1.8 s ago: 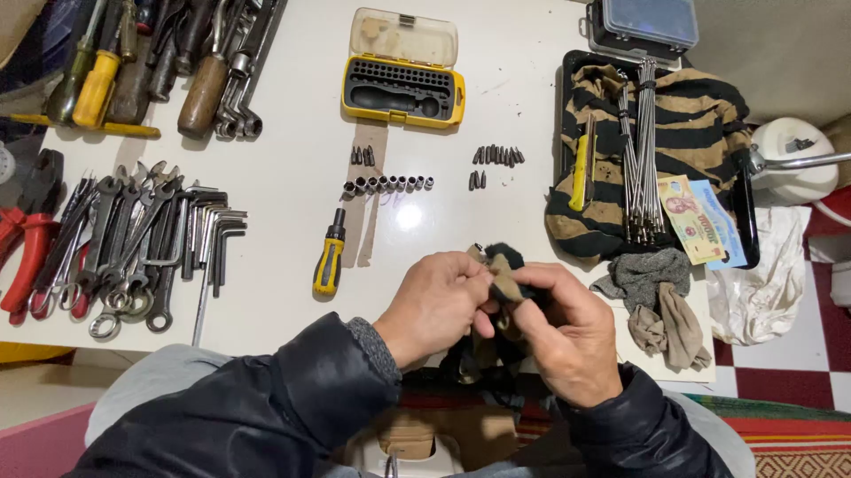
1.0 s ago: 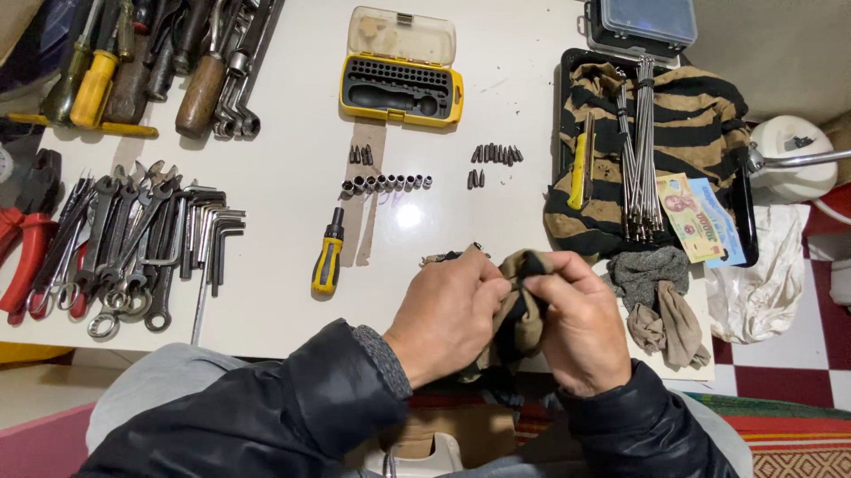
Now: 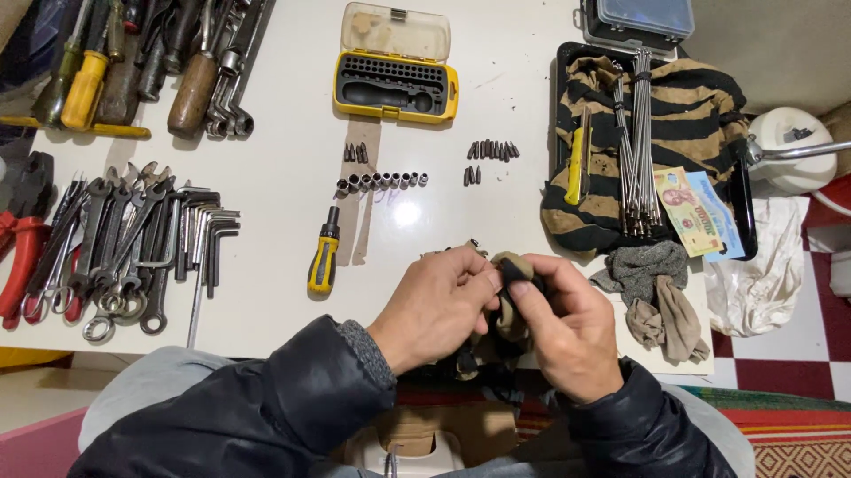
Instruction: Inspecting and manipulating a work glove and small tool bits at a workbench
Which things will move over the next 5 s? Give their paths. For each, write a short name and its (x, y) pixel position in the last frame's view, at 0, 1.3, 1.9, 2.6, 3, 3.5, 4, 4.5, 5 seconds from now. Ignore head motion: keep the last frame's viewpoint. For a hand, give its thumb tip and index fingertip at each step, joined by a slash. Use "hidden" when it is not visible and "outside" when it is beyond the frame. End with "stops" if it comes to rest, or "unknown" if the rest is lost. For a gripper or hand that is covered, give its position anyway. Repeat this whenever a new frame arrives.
left hand: (496, 275)/(494, 295) (484, 293)/(491, 301) (479, 289)/(484, 303) (467, 298)/(472, 303) (500, 287)/(487, 297) (489, 286)/(475, 306) (481, 290)/(479, 297) (484, 268)/(476, 287) (492, 275)/(482, 290)
right hand: (517, 287)/(512, 264) (519, 312)/(509, 290) (523, 309)/(513, 291) (518, 309)/(500, 287) (515, 289)/(515, 280) (514, 300)/(508, 285) (522, 307)/(507, 285) (535, 269)/(537, 260) (520, 282)/(519, 273)

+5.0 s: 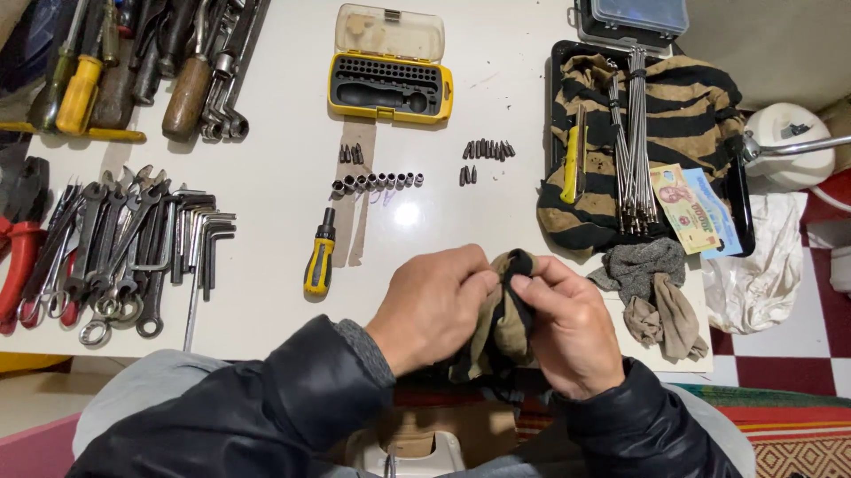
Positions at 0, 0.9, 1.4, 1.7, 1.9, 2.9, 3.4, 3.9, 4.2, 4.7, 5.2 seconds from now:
black and tan striped cloth: (497, 321) (497, 323) (494, 324) (492, 325) (499, 327) (615, 303) (618, 305) (623, 306) (624, 306) (622, 306) (599, 306)
small metal screwdriver bit: hidden hidden hidden hidden hidden (478, 204) hidden hidden hidden hidden (483, 176)
left hand: (489, 276)/(479, 291) (494, 282)/(488, 298) (489, 281)/(490, 294) (488, 272)/(493, 284) (488, 262)/(488, 275) (468, 209)/(453, 227) (450, 187)/(442, 211) (444, 170)/(436, 183) (448, 166)/(432, 174) (456, 169)/(446, 181) (460, 155)/(449, 175)
right hand: (517, 282)/(515, 274) (521, 287)/(507, 281) (509, 292)/(504, 275) (506, 288)/(501, 274) (519, 289)/(511, 274) (653, 260)/(652, 240) (654, 264)/(657, 244) (653, 269)/(653, 251) (649, 271)/(652, 252) (652, 270)/(652, 252) (643, 271)/(647, 248)

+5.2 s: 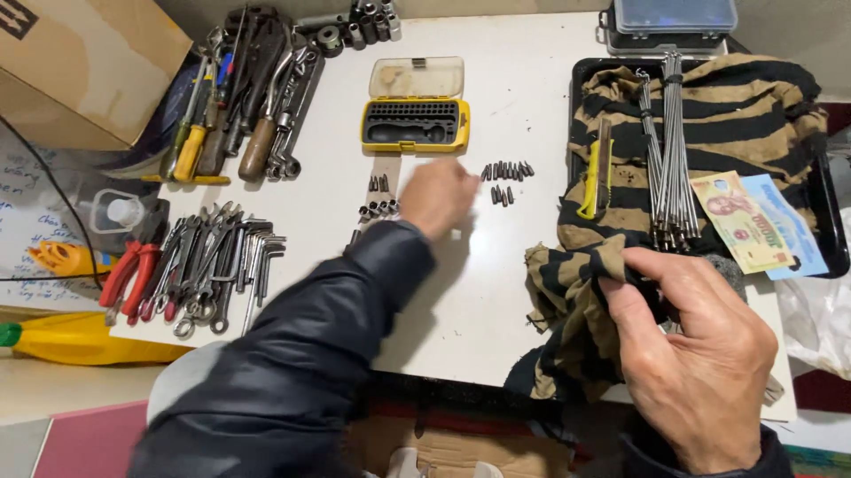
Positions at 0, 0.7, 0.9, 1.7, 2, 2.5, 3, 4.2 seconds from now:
black and tan striped cloth: (574, 316) (546, 319) (540, 316) (540, 317) (539, 315) (539, 316) (544, 315) (528, 304)
small metal screwdriver bit: (371, 185) hidden hidden (370, 185) (372, 185) (374, 184) (376, 184) (477, 242)
left hand: (474, 177)/(468, 197) (379, 175)/(380, 170) (386, 185)/(389, 174) (367, 188)/(367, 188) (363, 192)/(370, 191) (358, 189)/(372, 182) (373, 189)/(365, 195) (471, 247)/(475, 249)
right hand: (620, 280)/(624, 255) (571, 285)/(571, 258) (562, 282)/(564, 258) (558, 287)/(560, 263) (562, 283)/(563, 261) (559, 285)/(561, 261) (574, 274)/(577, 251) (550, 270)/(545, 242)

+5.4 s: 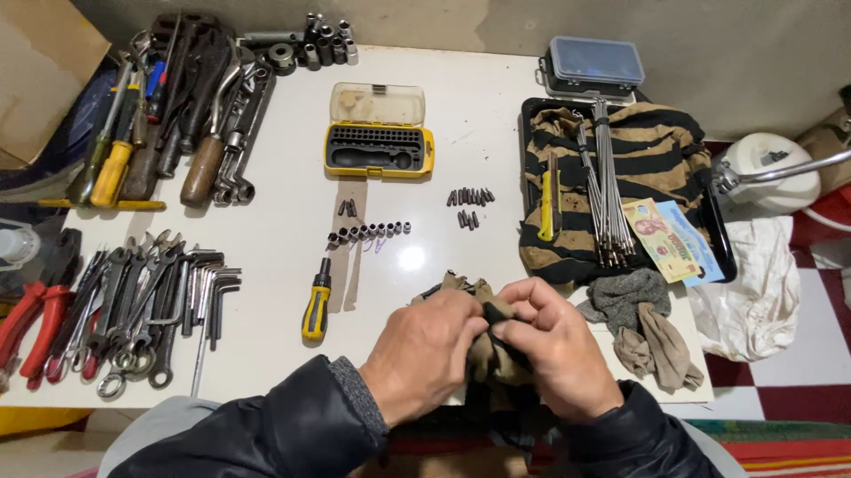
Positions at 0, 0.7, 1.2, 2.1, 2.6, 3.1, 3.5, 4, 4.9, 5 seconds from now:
black and tan striped cloth: (489, 339) (497, 340) (490, 337) (505, 327) (518, 323) (499, 330) (506, 329) (506, 329) (466, 302) (439, 308)
small metal screwdriver bit: hidden hidden hidden (416, 243) (306, 203) (315, 204) (322, 206) (330, 207) (400, 249) hidden
left hand: (479, 319)/(470, 328) (483, 320)/(477, 336) (478, 315)/(468, 335) (409, 251)/(412, 263) (303, 203)/(302, 217) (317, 210)/(316, 227) (328, 207)/(323, 225) (325, 218)/(324, 224) (390, 251)/(394, 256) (422, 285)/(425, 294)
right hand: (497, 329)/(497, 307) (497, 315)/(498, 297) (492, 316)/(486, 300) (539, 298)/(543, 269) (565, 279)/(573, 265) (548, 306)/(552, 269) (580, 308)/(583, 285) (563, 321)/(572, 311) (517, 293)/(513, 277) (491, 292)/(485, 278)

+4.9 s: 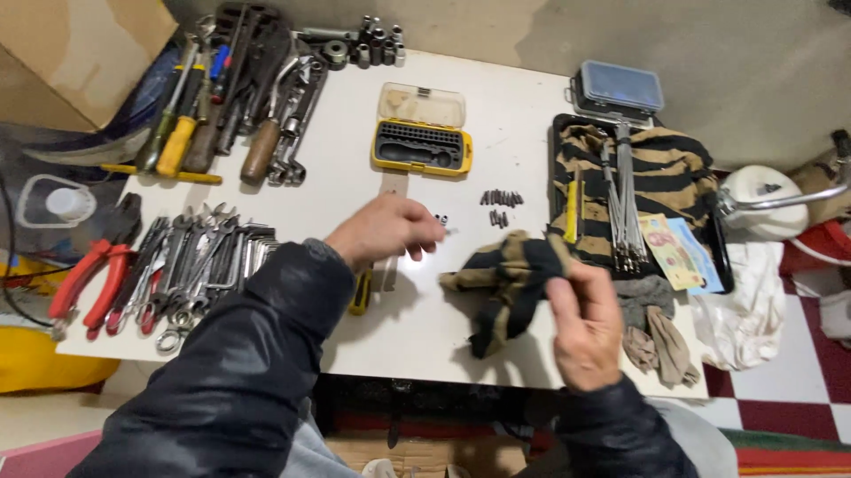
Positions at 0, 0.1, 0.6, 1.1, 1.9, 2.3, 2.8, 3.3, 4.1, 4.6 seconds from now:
black and tan striped cloth: (512, 281) (489, 284) (483, 331) (495, 326) (491, 320) (499, 336) (493, 327) (491, 313) (495, 330) (499, 308)
left hand: (442, 233)/(441, 239) (469, 265)/(467, 275) (491, 281)/(481, 287) (491, 283)/(487, 298) (487, 282)/(483, 295) (498, 288)/(494, 302) (494, 276)/(479, 302) (499, 269)/(481, 294) (501, 284)/(490, 308) (495, 270)/(486, 295)
right hand: (555, 278)/(552, 264) (533, 275)/(528, 263) (508, 288)/(496, 298) (514, 292)/(510, 301) (510, 293)/(499, 270) (513, 297)/(512, 316) (517, 294)/(507, 291) (515, 292)/(514, 263) (515, 295)/(508, 295) (539, 267)/(525, 255)

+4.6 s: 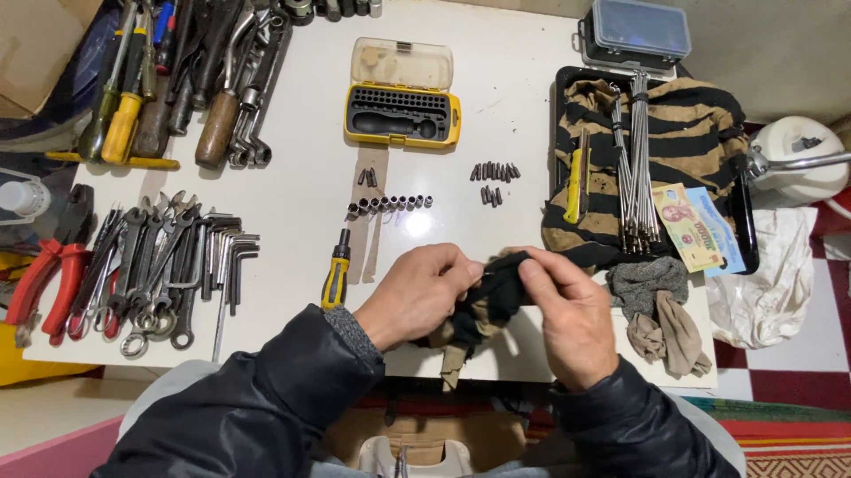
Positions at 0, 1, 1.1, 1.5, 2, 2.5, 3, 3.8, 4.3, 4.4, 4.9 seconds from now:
black and tan striped cloth: (481, 311) (489, 313) (493, 317) (490, 292) (503, 299) (507, 302) (502, 313) (490, 291) stops
left hand: (478, 265)/(469, 293) (494, 281)/(486, 292) (495, 281)/(489, 292) (489, 267)/(478, 294) (484, 272)/(479, 284) (481, 278)/(482, 278) (487, 285)/(487, 285) (486, 272)/(490, 274) (477, 259)/(482, 273) (477, 256)/(481, 270) (472, 246)/(474, 258)
right hand: (529, 261)/(513, 246) (510, 294)/(512, 275) (515, 291)/(519, 275) (511, 290)/(517, 264) (541, 275)/(550, 259) (551, 275)/(558, 257) (527, 291)/(529, 273) (518, 284)/(523, 264) (480, 308)/(506, 303) (472, 311)/(496, 307) (530, 292)/(525, 281)

